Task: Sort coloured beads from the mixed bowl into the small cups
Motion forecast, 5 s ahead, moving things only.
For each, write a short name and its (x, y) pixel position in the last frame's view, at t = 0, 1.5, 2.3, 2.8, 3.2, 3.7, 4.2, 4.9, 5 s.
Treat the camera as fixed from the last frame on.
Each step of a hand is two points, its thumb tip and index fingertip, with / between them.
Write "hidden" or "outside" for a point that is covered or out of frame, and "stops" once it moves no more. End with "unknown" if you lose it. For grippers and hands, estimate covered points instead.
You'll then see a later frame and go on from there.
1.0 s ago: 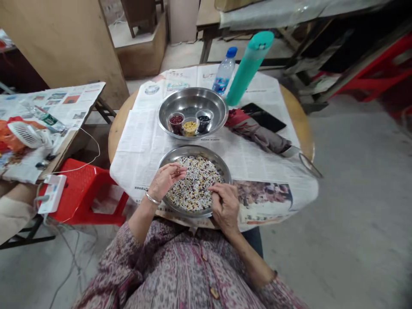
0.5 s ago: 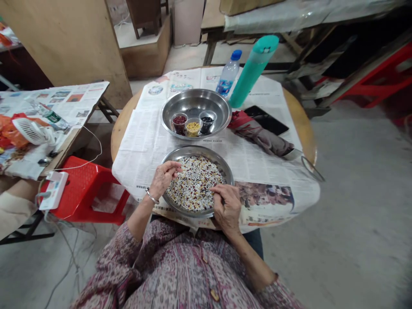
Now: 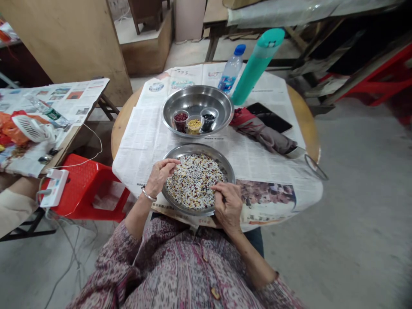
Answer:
left hand: (175, 165)/(181, 165) (178, 178)/(180, 182) (182, 172)/(185, 174) (183, 179)/(186, 177) (184, 177)/(186, 178) (181, 168)/(184, 168) (183, 187)/(185, 185) (183, 184)/(185, 184) (184, 179)/(185, 180)

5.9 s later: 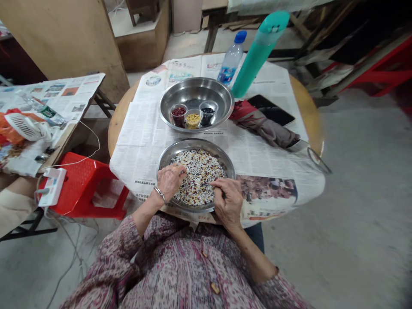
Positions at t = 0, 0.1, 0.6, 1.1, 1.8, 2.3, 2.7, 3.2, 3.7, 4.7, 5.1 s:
left hand: (185, 174)/(186, 174) (185, 173)/(187, 174) (184, 173)/(185, 174) (188, 165)/(186, 167) (185, 164)/(176, 168) (181, 163)/(183, 162) (183, 167)/(186, 166) (182, 167)/(185, 167) (183, 168)/(185, 169) (196, 177)/(197, 176) (198, 176)/(199, 177)

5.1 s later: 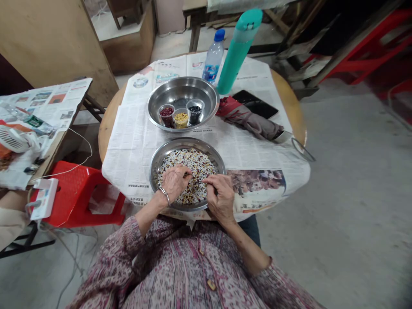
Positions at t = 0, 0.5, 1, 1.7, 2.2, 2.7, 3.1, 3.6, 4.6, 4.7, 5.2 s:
left hand: (190, 175)/(191, 176) (187, 179)/(189, 179) (189, 189)/(188, 184) (190, 188)/(189, 187) (183, 177)/(186, 180) (191, 188)/(193, 185) (192, 189)/(193, 186) (191, 184)/(192, 185) (194, 187)/(195, 188) stops

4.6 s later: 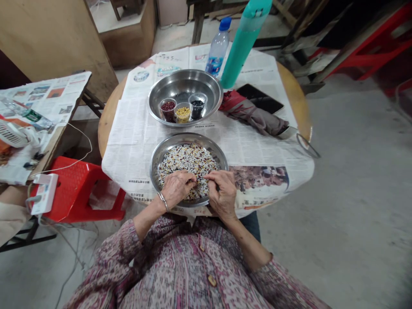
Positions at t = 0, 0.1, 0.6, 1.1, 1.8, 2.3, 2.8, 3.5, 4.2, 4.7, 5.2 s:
handful of yellow beads: hidden hidden hidden hidden hidden hidden (185, 173) (177, 114) (184, 109) hidden hidden
left hand: (195, 183)/(196, 184) (195, 183)/(195, 184) (195, 184)/(196, 183) (187, 172)/(192, 173) (196, 177)/(198, 177) (193, 166)/(195, 168) (187, 161)/(194, 163) (176, 100)/(183, 101) (181, 80)/(196, 94) (187, 103)/(194, 94) (175, 169)/(184, 169)

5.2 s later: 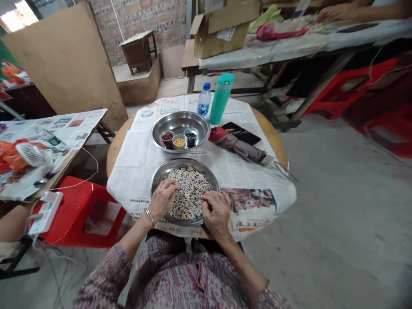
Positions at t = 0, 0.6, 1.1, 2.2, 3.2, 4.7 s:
left hand: (174, 189)/(182, 189) (176, 192)/(181, 191) (178, 194)/(181, 193) (176, 178)/(182, 177) (175, 182)/(178, 179) (175, 184)/(176, 179)
right hand: (206, 200)/(199, 200) (184, 177)/(181, 177) (189, 175)/(185, 175) (182, 178)/(180, 178) (186, 175)/(184, 175) (187, 174)/(185, 174)

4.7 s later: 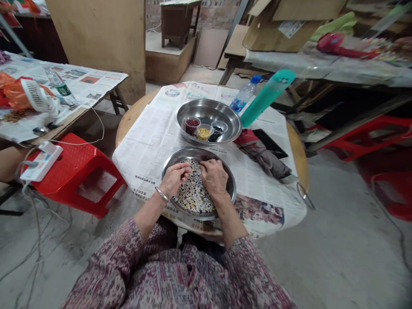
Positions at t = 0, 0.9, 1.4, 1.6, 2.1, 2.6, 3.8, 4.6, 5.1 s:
right hand: (202, 165)/(198, 164) (205, 161)/(200, 160) (201, 166)/(197, 167) (199, 164)/(197, 165) (198, 165)/(196, 165) (200, 163)/(197, 166) (196, 164)/(191, 165) (189, 171)/(186, 172) (192, 169)/(188, 170)

